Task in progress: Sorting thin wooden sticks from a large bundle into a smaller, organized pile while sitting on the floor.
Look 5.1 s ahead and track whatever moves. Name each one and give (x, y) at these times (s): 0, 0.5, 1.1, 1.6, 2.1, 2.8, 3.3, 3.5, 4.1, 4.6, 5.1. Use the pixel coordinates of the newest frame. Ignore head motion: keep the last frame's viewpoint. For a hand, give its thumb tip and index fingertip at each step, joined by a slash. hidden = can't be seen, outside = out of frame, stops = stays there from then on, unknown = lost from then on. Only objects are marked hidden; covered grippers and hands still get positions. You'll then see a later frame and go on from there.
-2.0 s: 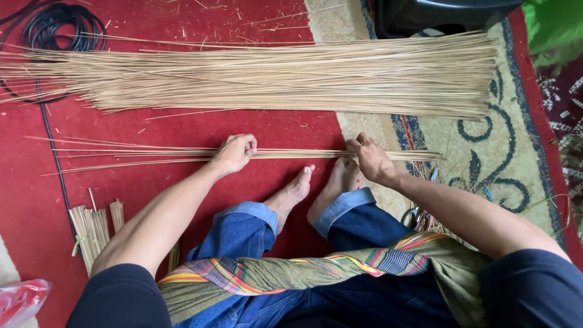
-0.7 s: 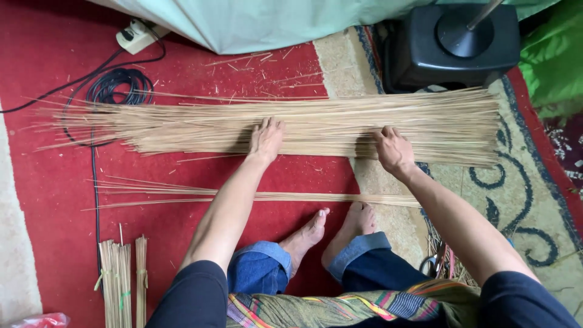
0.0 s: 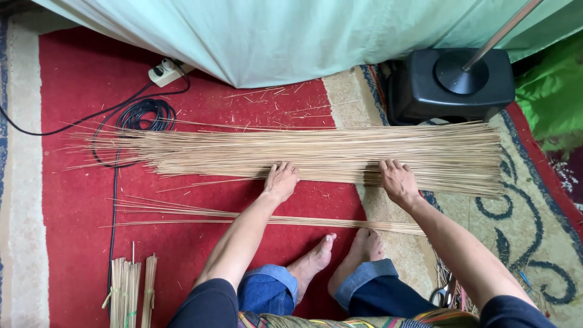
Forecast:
long thin wooden stick: hidden (343, 186) (356, 217) (355, 217) (356, 212) (355, 203) (358, 198) (359, 197) (360, 192) stops
left hand: (298, 179)/(294, 174) (290, 176)/(290, 180) (249, 207)/(256, 213) (271, 209)/(277, 210) (247, 206)/(252, 211) (242, 201)/(247, 207) (243, 192)/(249, 201) (244, 193)/(249, 201) (238, 188)/(245, 194) (233, 188)/(241, 192) (234, 184)/(240, 187)
right hand: (388, 179)/(384, 168) (365, 191)/(370, 196) (371, 221)/(371, 222) (340, 218)/(341, 221) (353, 211)/(353, 214) (359, 206)/(357, 208) (362, 200)/(359, 199) (363, 198)/(360, 196) (368, 196)/(364, 192) stops

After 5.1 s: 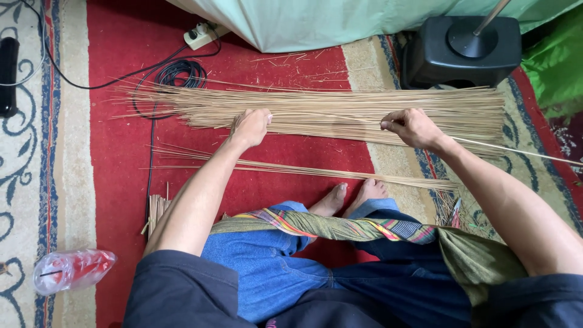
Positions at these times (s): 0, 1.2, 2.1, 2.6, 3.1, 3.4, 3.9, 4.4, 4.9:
long thin wooden stick: (375, 123) (375, 125) (374, 131) (378, 135) (374, 127) (382, 127) (378, 152) (374, 148) (375, 145)
left hand: (269, 118)/(272, 125) (264, 124)/(270, 125) (280, 136)/(276, 137) (291, 130)/(296, 137) (295, 123)/(299, 131) (271, 133)/(272, 142) (299, 142)/(295, 152) (291, 138)/(292, 143) (291, 138)/(292, 141)
right hand: (383, 126)/(379, 126) (381, 130)/(377, 129) (377, 132)/(374, 133) (367, 136)/(364, 136) (372, 128)/(369, 128) (387, 128)/(384, 129) (358, 151)/(356, 156) (359, 146)/(354, 150) (364, 144)/(356, 145)

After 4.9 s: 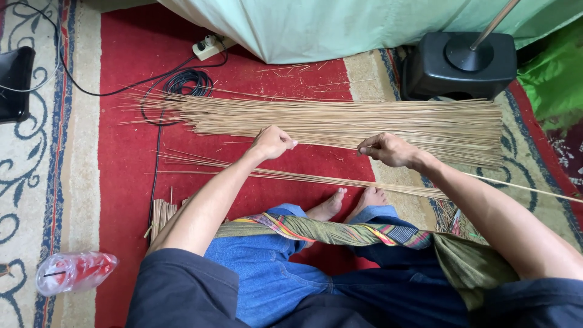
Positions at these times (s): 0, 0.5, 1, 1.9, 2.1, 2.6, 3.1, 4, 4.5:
long thin wooden stick: (375, 153) (376, 152) (382, 158) (378, 155) (376, 152) (373, 155) (368, 149) (355, 142) (349, 142)
left hand: (293, 144)/(294, 147) (293, 141)/(293, 142) (319, 147)/(321, 152) (316, 145)/(319, 150) (314, 146)/(316, 149) (324, 146)/(327, 151) (313, 146)/(314, 150) (312, 141)/(315, 144) (322, 137)/(325, 143)
right hand: (364, 152)/(357, 153) (365, 150)/(357, 152) (351, 154)/(346, 156) (355, 153)/(353, 156) (358, 151)/(356, 153) (351, 151)/(346, 152) (363, 149)/(362, 153) (356, 143)/(356, 149) (354, 142)/(353, 146)

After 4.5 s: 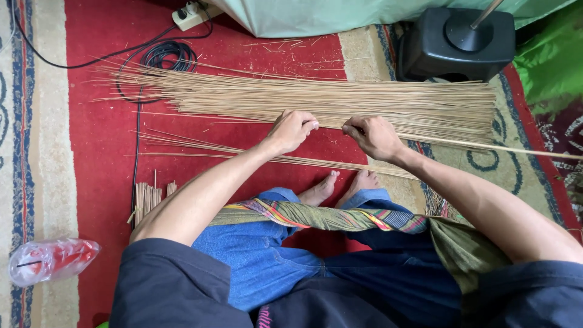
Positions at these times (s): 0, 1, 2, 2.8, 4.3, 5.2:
long thin wooden stick: (342, 128) (324, 130) (310, 156) hidden hidden hidden
long thin wooden stick: hidden hidden hidden hidden (328, 110) (363, 119)
left hand: (314, 123)/(317, 130) (290, 127)/(291, 131) (301, 153)/(303, 154) (302, 109)/(316, 96) (302, 105)/(305, 107) (318, 109)/(322, 111)
right hand: (347, 129)/(346, 133) (372, 142)/(370, 140) (364, 167)/(360, 157) (365, 113)/(361, 107) (358, 113)/(360, 120) (391, 129)/(389, 136)

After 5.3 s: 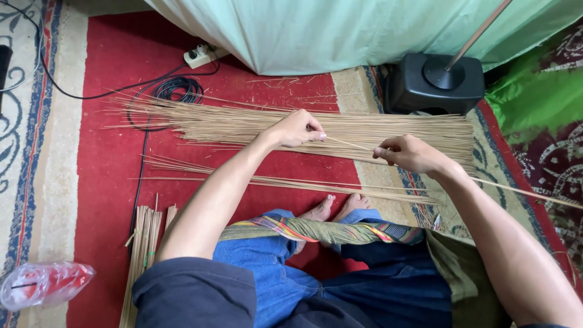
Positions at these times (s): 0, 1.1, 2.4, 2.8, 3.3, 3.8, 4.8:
left hand: (320, 137)/(324, 139) (289, 134)/(294, 134) (271, 138)/(277, 136) (259, 135)/(263, 145) (262, 126)/(263, 130) (251, 132)/(258, 134) (263, 130)/(266, 127)
right hand: (380, 153)/(377, 159) (371, 142)/(369, 146) (371, 152)/(368, 155) (385, 147)/(382, 148) (394, 150)/(389, 153) (398, 147)/(394, 150) (393, 153)/(388, 154)

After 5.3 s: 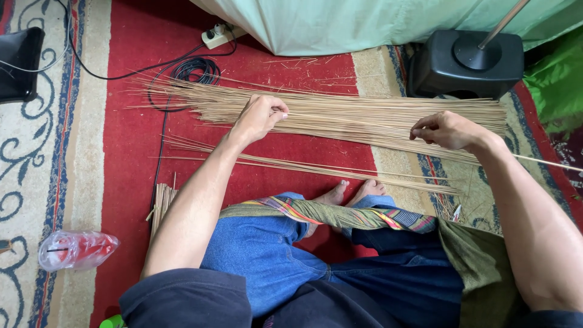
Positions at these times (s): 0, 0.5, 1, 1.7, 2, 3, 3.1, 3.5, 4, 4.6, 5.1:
long thin wooden stick: (366, 124) (366, 123) (365, 123) (361, 141) (362, 134) (351, 132) (347, 137) (336, 131) (341, 136) (318, 154) (320, 162)
left hand: (283, 115)/(287, 111) (281, 112)/(285, 109) (284, 107)/(285, 100) (339, 137)/(344, 136) (314, 126)/(321, 127) (319, 134)/(321, 135) (324, 137)/(329, 139) (306, 127)/(311, 131) (332, 136)/(334, 143) (315, 154)/(316, 158) (312, 166)/(315, 166)
right hand: (417, 135)/(413, 138) (415, 135)/(412, 140) (411, 134)/(408, 137) (370, 141)/(366, 143) (384, 139)/(379, 141) (377, 139)/(371, 141) (372, 143)/(365, 144) (375, 143)/(372, 147) (367, 144)/(365, 148) (375, 165)/(373, 163) (375, 177)/(374, 176)

